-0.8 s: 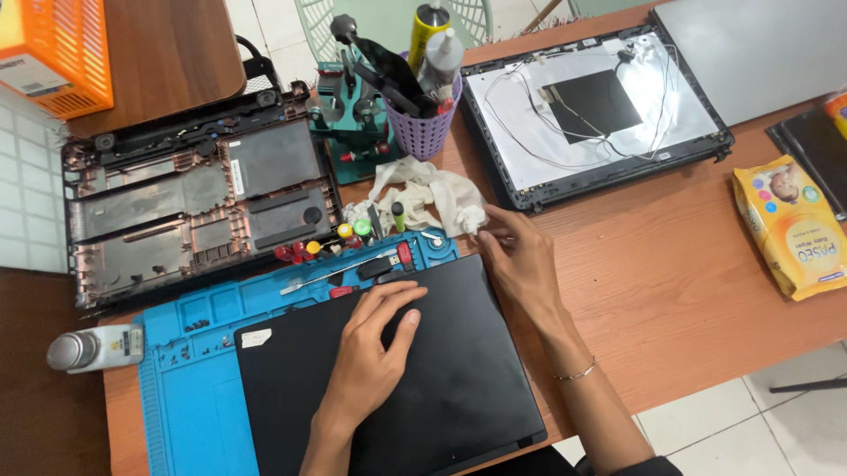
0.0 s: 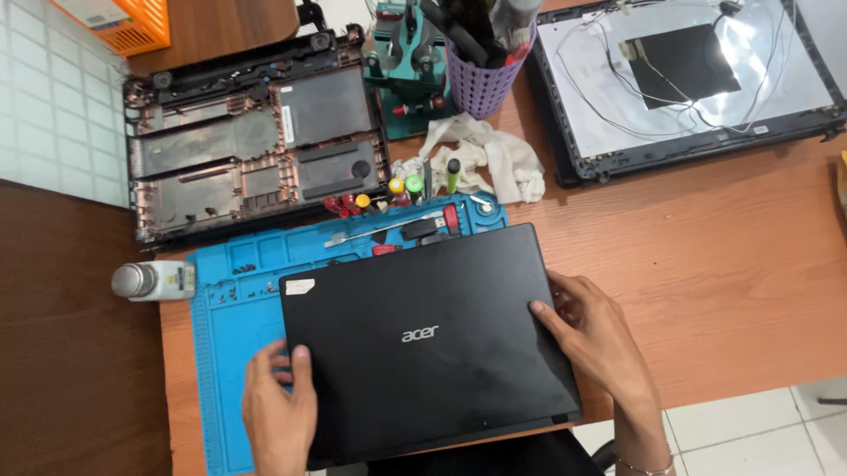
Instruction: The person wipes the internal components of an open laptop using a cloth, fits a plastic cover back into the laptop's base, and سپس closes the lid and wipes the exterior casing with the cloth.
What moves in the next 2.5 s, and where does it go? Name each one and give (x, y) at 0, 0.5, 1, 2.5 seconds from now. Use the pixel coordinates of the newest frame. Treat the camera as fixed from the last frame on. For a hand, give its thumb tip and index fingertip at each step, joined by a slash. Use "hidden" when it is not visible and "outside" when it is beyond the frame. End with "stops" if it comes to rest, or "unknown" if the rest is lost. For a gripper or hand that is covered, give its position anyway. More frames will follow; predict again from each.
black Acer laptop: (426, 344) (438, 348) (584, 337) (756, 277)
left hand: (302, 348)/(281, 344) (312, 348)/(290, 340) (422, 310)/(400, 298) (571, 279)/(548, 267)
right hand: (534, 304)/(544, 275) (552, 307)/(560, 281) (712, 308)/(723, 285) outside

